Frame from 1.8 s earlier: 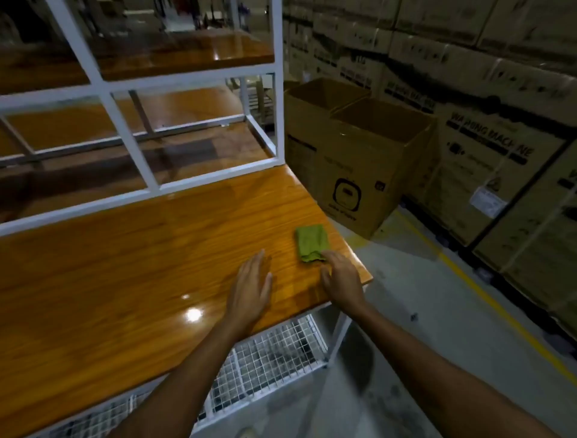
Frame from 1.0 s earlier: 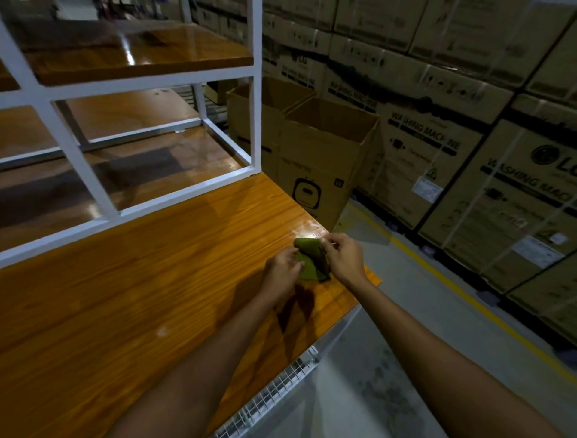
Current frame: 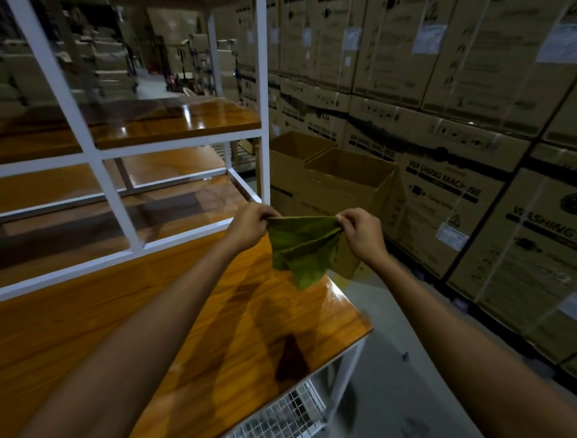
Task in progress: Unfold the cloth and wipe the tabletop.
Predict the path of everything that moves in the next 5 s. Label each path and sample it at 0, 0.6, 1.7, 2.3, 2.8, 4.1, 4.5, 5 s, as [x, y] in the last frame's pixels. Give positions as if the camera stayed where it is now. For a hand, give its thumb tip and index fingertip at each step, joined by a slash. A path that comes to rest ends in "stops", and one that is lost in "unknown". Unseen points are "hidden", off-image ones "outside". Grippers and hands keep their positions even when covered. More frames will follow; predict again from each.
green cloth: [305, 247] [299, 312] [317, 316] [297, 329] [250, 362] [246, 362] [198, 318] [216, 322]
left hand: [267, 222]/[280, 219] [263, 327]/[258, 320] [186, 396]/[176, 364] [157, 412]/[144, 386] [139, 423]/[129, 392] [129, 370]/[118, 352] [128, 367]/[120, 345] [149, 317]/[137, 301]
right hand: [340, 215]/[335, 219] [320, 303]/[321, 305] [282, 313]/[296, 291] [256, 329]/[273, 301] [206, 377]/[217, 337] [205, 368]/[219, 332] [169, 322]/[179, 294] [173, 328]/[184, 299]

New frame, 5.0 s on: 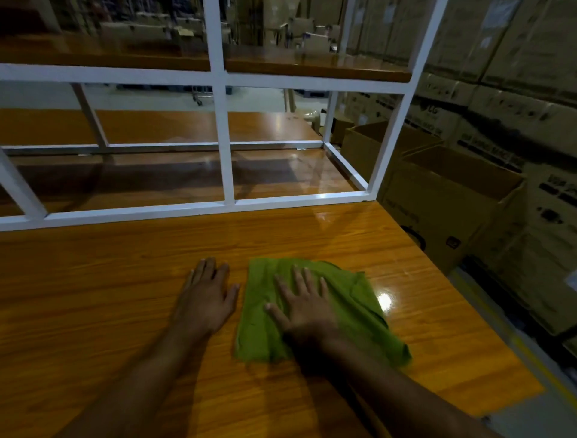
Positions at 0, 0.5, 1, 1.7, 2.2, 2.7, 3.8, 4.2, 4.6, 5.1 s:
green cloth: [314, 312] [348, 272] [316, 243] [335, 233] [370, 226] [311, 250] [231, 287] [272, 303] [250, 409] outside
left hand: [239, 281]/[225, 259] [240, 269]/[231, 259] [249, 251]/[238, 238] [251, 249]/[238, 236] [251, 248]/[238, 235] [232, 248]/[230, 242] [155, 301]/[160, 289] [155, 370]/[161, 334] [142, 415]/[143, 375] outside/[77, 414]
right hand: [265, 303]/[277, 271] [321, 263]/[334, 244] [297, 238]/[308, 220] [294, 223]/[308, 209] [339, 215]/[354, 204] [275, 251]/[284, 230] [179, 299]/[194, 267] [217, 307]/[240, 276] [208, 422]/[225, 355] outside/[114, 407]

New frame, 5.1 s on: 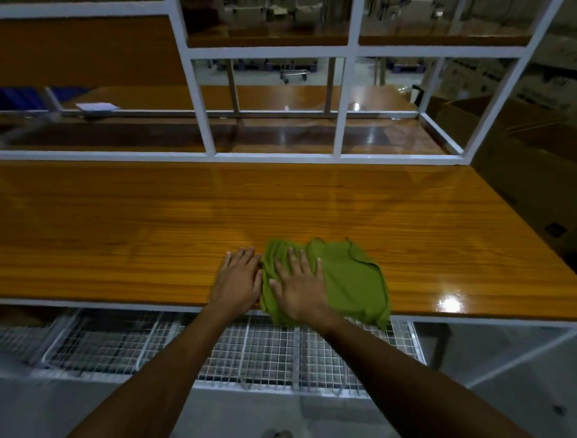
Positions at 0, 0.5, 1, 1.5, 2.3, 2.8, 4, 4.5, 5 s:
green cloth: [325, 281] [327, 291] [313, 242] [288, 206] [304, 225] [272, 264] [229, 245] [261, 201] [240, 186]
left hand: [261, 269]/[259, 254] [250, 263]/[246, 255] [244, 240]/[243, 231] [239, 214]/[241, 205] [218, 241]/[221, 231] [183, 272]/[190, 256] [173, 250]/[174, 244] [180, 213]/[188, 205] [186, 214]/[191, 209]
right hand: [271, 277]/[278, 255] [278, 284]/[283, 260] [287, 232]/[301, 217] [262, 198]/[275, 185] [280, 220]/[296, 206] [242, 256]/[256, 235] [196, 240]/[216, 220] [242, 192]/[261, 182] [214, 183]/[224, 170]

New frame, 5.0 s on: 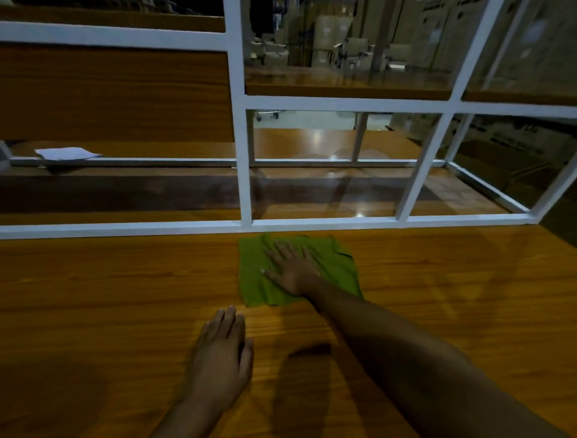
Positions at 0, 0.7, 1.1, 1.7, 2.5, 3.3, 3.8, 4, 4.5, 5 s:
green cloth: [298, 269] [382, 331] outside [428, 367] [346, 259] [328, 223] [293, 217] [361, 213] [355, 219] [364, 229]
left hand: [251, 339]/[243, 316] [263, 344]/[252, 325] [339, 386]/[317, 353] [347, 376]/[312, 352] [284, 268]/[278, 254] [284, 263]/[278, 254] [284, 265]/[277, 257] [285, 263]/[278, 254] [288, 266]/[281, 257] [291, 265]/[285, 255]
right hand: [264, 269]/[270, 245] [340, 334]/[338, 299] [550, 357]/[538, 324] [392, 371]/[376, 344] [318, 257]/[310, 238] [293, 213]/[298, 222] [260, 215]/[259, 219] [334, 213]/[333, 215] [320, 219]/[317, 219] [332, 239]/[325, 231]

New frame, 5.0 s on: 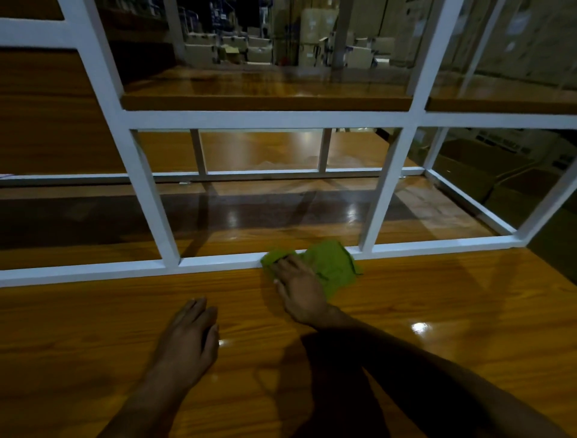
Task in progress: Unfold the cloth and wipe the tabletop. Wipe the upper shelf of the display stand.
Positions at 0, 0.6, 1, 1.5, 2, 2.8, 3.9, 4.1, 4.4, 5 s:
green cloth: [317, 266] [333, 286] [485, 289] [495, 269] [522, 257] [417, 241] [528, 255] [502, 270] [469, 280] [528, 301]
left hand: [216, 326]/[215, 306] [291, 315]/[285, 305] [369, 310]/[357, 292] [391, 286]/[379, 270] [392, 284]/[380, 269] [401, 284]/[378, 272] [394, 284]/[377, 271] [395, 284]/[376, 272] [399, 291]/[385, 279] [467, 218]/[448, 217]
right hand: [276, 282]/[272, 269] [307, 298]/[295, 292] [439, 281]/[440, 270] [463, 272]/[453, 256] [500, 232]/[497, 228] [407, 241]/[398, 243] [522, 260]/[524, 256] [473, 281]/[467, 270] [469, 300]/[460, 282] [537, 279]/[514, 289]

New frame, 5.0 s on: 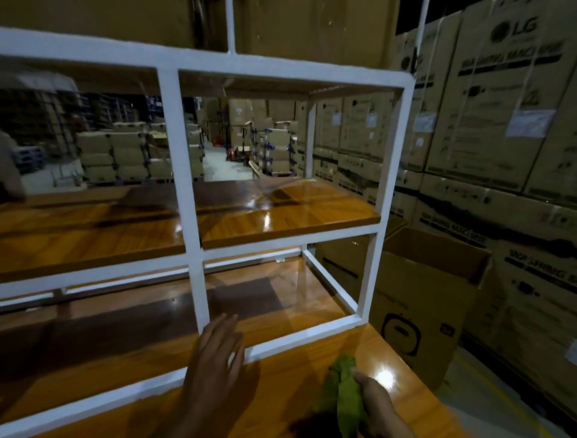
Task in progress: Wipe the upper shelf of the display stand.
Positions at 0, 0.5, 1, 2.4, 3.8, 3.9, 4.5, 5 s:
green cloth: [344, 396] [379, 231] [318, 236] [282, 237] [341, 232] [341, 227] [327, 209] [320, 207]
left hand: [246, 343]/[245, 336] [225, 248]/[220, 222] [229, 246]/[214, 228] [220, 247]/[213, 242] [301, 217]/[286, 216] [302, 216]/[286, 210] [308, 213]/[292, 221] [294, 218]/[286, 225]
right hand: [348, 371]/[336, 383] [388, 199]/[378, 185] [284, 206]/[288, 208] [244, 214]/[243, 208] [311, 211]/[306, 204] [315, 207]/[310, 201] [305, 198]/[304, 197] [295, 202]/[300, 197]

